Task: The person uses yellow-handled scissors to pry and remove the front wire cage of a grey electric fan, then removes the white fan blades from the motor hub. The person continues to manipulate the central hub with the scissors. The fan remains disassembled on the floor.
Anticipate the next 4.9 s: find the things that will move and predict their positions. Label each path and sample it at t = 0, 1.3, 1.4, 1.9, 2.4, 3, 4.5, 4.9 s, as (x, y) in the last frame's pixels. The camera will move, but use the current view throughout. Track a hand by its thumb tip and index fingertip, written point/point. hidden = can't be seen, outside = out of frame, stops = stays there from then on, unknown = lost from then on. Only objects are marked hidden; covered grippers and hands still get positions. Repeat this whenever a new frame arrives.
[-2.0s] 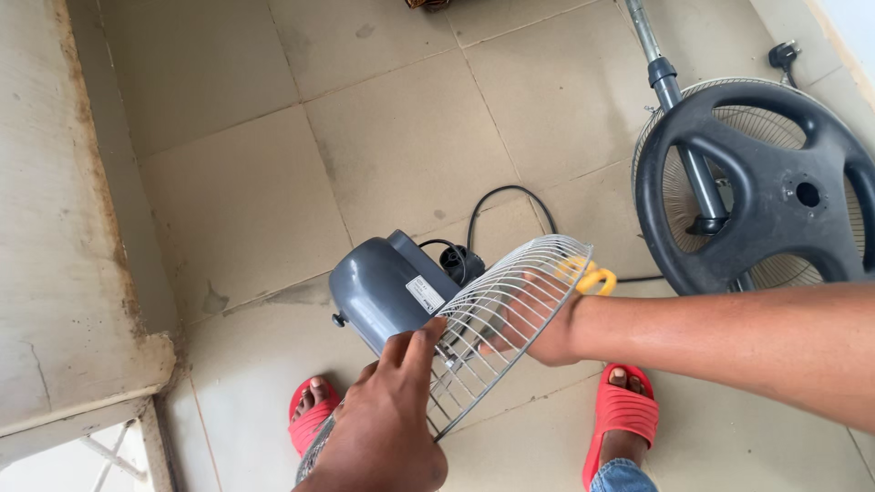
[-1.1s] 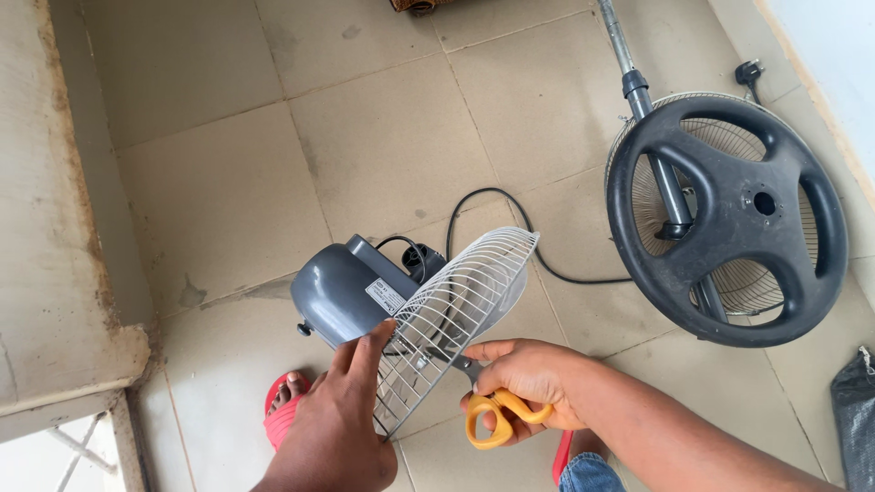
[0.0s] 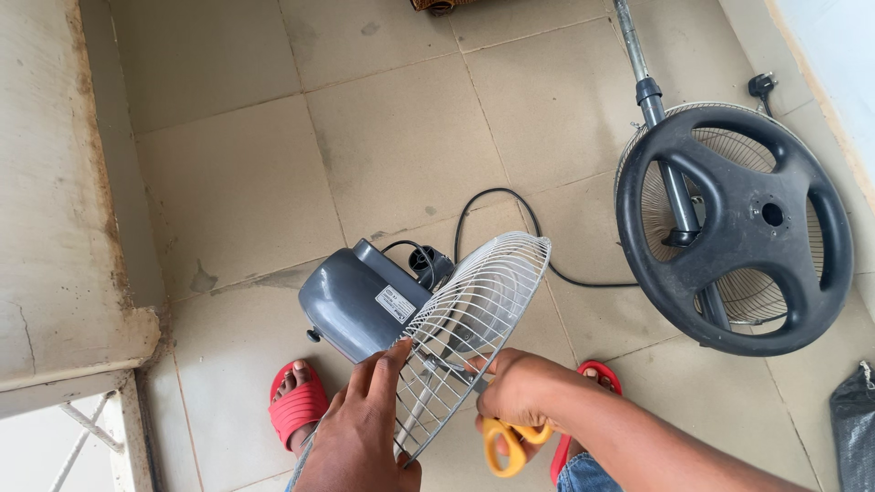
yellow-handled scissors: (500, 428) (473, 376) (469, 348) (554, 391) (500, 366) (432, 326) (483, 397) (483, 400)
grey fan head with wire cage and blades: (421, 332) (435, 328) (424, 307) (418, 295) (402, 292) (392, 297) (422, 326) (413, 330)
left hand: (393, 466)/(403, 344) (415, 419)/(418, 337) (390, 435)/(406, 328) (373, 405)/(385, 299) (362, 395)/(380, 285) (342, 363)/(370, 255) (385, 465)/(394, 335) (387, 466)/(388, 334)
right hand: (488, 413)/(471, 371) (493, 374)/(475, 349) (498, 363)/(473, 343) (527, 359)/(463, 334) (515, 371)/(465, 330) (496, 331)/(445, 315) (481, 385)/(477, 374) (481, 395)/(477, 375)

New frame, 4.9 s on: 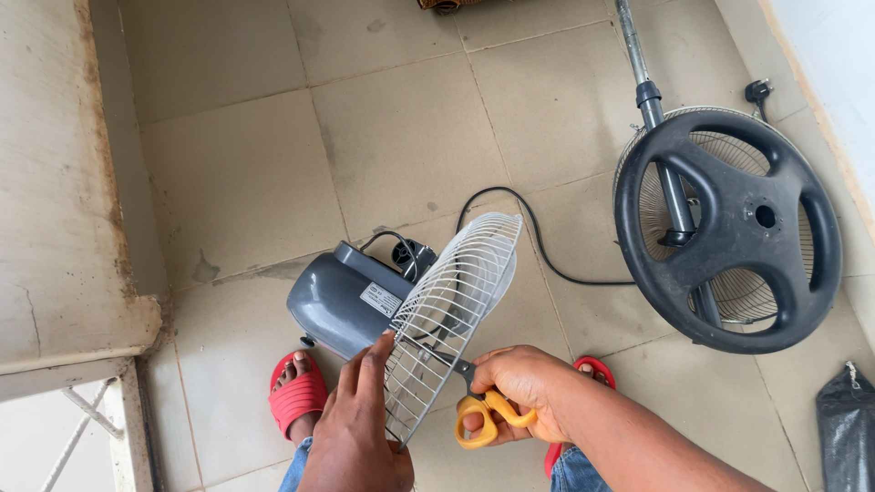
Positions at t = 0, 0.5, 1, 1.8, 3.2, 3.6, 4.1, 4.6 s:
yellow-handled scissors: (477, 392) (478, 395) (531, 422) (481, 341) (460, 318) (488, 314) (497, 305) (498, 297)
grey fan head with wire cage and blades: (410, 323) (420, 329) (435, 354) (436, 324) (418, 284) (412, 280) stops
left hand: (383, 455)/(386, 327) (396, 464)/(401, 332) (418, 449)/(411, 400) (397, 454)/(419, 337) (355, 380)/(404, 274) (347, 373)/(397, 268) (354, 369)/(388, 263) (359, 371)/(385, 259)
right hand: (476, 387)/(472, 368) (480, 382)/(473, 368) (511, 409)/(484, 374) (529, 344)/(494, 337) (505, 315)/(473, 313) (526, 308)/(481, 313) (526, 305)/(488, 300) (514, 231)/(527, 216)

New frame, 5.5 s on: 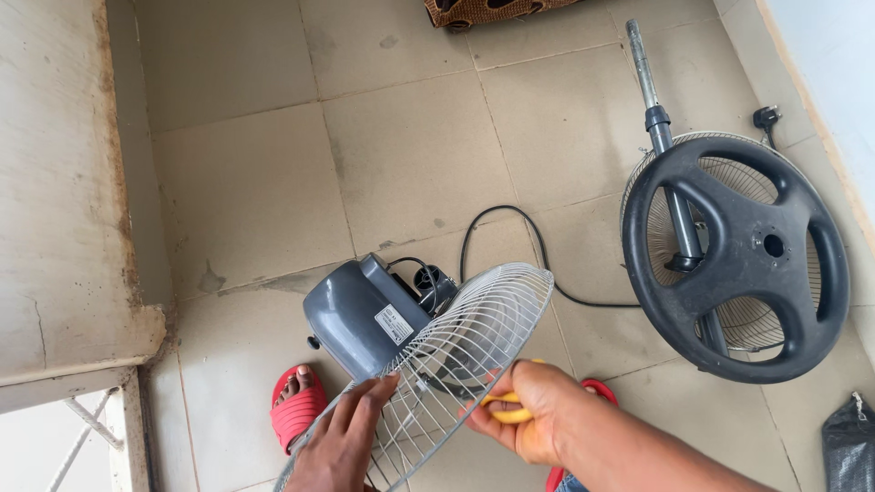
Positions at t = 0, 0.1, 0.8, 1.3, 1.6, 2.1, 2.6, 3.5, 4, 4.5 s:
yellow-handled scissors: (492, 398) (489, 404) (494, 401) (498, 420) (477, 396) (495, 394) (488, 414) (502, 398) (521, 398) (509, 327)
grey fan head with wire cage and blades: (421, 348) (422, 353) (422, 359) (425, 341) (412, 313) (415, 323) (425, 344) (438, 355) (415, 329) (385, 292)
left hand: (378, 456)/(391, 372) (392, 443)/(390, 377) (416, 447)/(403, 388) (397, 443)/(410, 356) (352, 429)/(385, 318) (366, 441)/(395, 324) (398, 482)/(408, 354) (425, 437)/(426, 407) (394, 420)/(386, 368) (344, 346)/(321, 297)
right hand: (488, 382)/(474, 384) (492, 391)/(486, 380) (525, 425)/(489, 411) (513, 447)/(491, 420) (487, 428)/(477, 407) (504, 401)/(498, 385) (490, 413)/(489, 401) (511, 426)/(490, 405) (552, 437)/(523, 404) (497, 344)/(511, 336)

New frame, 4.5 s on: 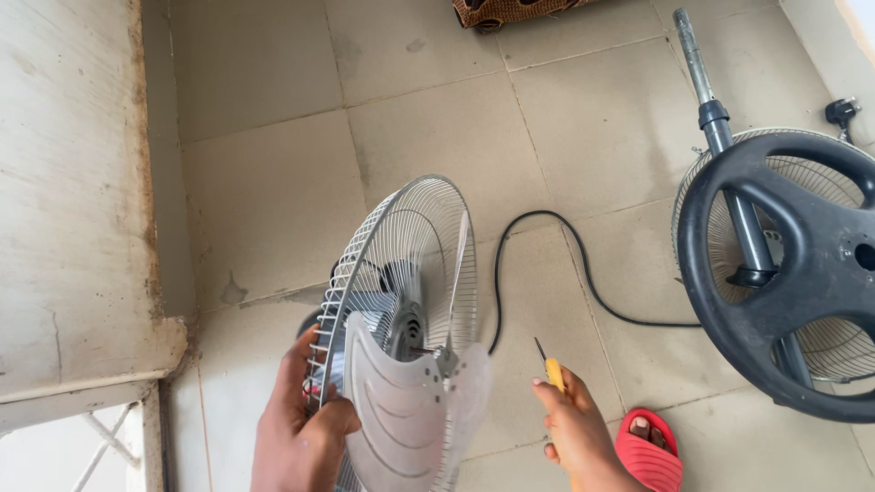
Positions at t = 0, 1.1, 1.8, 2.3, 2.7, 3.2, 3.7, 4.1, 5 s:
yellow-handled scissors: (552, 369) (586, 339) stops
grey fan head with wire cage and blades: (399, 331) (415, 363) (414, 365) (427, 367) (420, 348) (421, 347) (428, 346) (427, 351) (436, 347)
left hand: (345, 403)/(323, 335) (294, 428)/(301, 410) (297, 431)/(282, 426) (439, 434)/(435, 420) (439, 389)/(431, 354) (440, 371)/(439, 353) (438, 378)/(441, 363) (444, 361)/(445, 360) (469, 349)/(471, 351)
right hand: (537, 388)/(553, 376) (437, 378)/(456, 362) (446, 392)/(437, 357) (459, 397)/(499, 364) (451, 380)/(463, 381) (449, 378)/(463, 369) (452, 377)/(464, 375) (480, 349)/(467, 366) (485, 341)/(481, 357)

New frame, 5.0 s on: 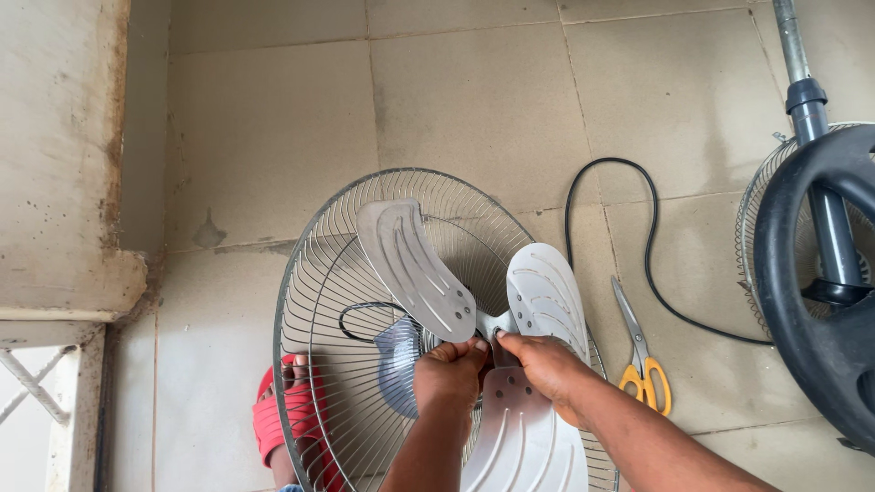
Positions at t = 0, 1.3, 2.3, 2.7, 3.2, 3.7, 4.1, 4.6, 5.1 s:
yellow-handled scissors: (640, 357) (621, 355) (560, 347) (552, 439) (586, 387) (524, 381) (524, 382) (536, 449) (525, 413)
grey fan head with wire cage and blades: (440, 339) (454, 322) (466, 349) (443, 340) (443, 340) (441, 335) stops
left hand: (483, 345)/(485, 349) (488, 335)/(490, 338) (488, 347)/(494, 362) (475, 366)/(470, 364) (490, 391)/(476, 394) (489, 338)/(495, 346) (495, 341)/(499, 348) (498, 339)/(505, 349) (503, 339)/(511, 346)
right hand: (506, 338)/(496, 358) (607, 378)/(629, 358) (545, 391)/(552, 378) (566, 472)/(568, 466) (566, 370)/(552, 338) (545, 387)/(542, 362) (540, 391)/(536, 373) (514, 390)/(528, 387) (527, 401)/(516, 396)

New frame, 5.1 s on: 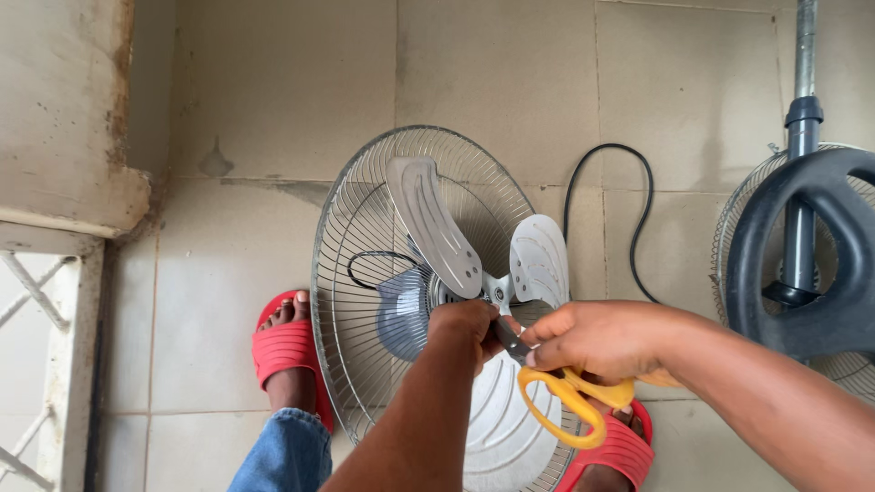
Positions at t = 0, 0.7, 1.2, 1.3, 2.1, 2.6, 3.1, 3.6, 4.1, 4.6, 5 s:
yellow-handled scissors: (540, 374) (543, 379) (533, 387) (534, 388) (532, 377) (527, 363) (528, 352) (528, 344) (532, 343) (521, 371) (523, 366)
left hand: (494, 310)/(500, 317) (491, 311)/(497, 317) (493, 314)/(495, 320) (493, 315)/(496, 320) (495, 310)/(495, 316) (463, 280)/(435, 277) (450, 263)/(448, 278) (459, 276)/(451, 281) (453, 272)/(448, 276) (456, 271)/(451, 280) (456, 273)/(450, 283)
right hand: (526, 365)/(512, 360) (551, 371)/(539, 376) (549, 381)/(535, 375) (548, 381)/(533, 374) (554, 379)/(537, 362) (537, 345)/(534, 333) (533, 334)/(530, 317) (532, 354)/(513, 324) (536, 365)/(511, 341) (525, 374)/(522, 336) (530, 369)/(528, 334)

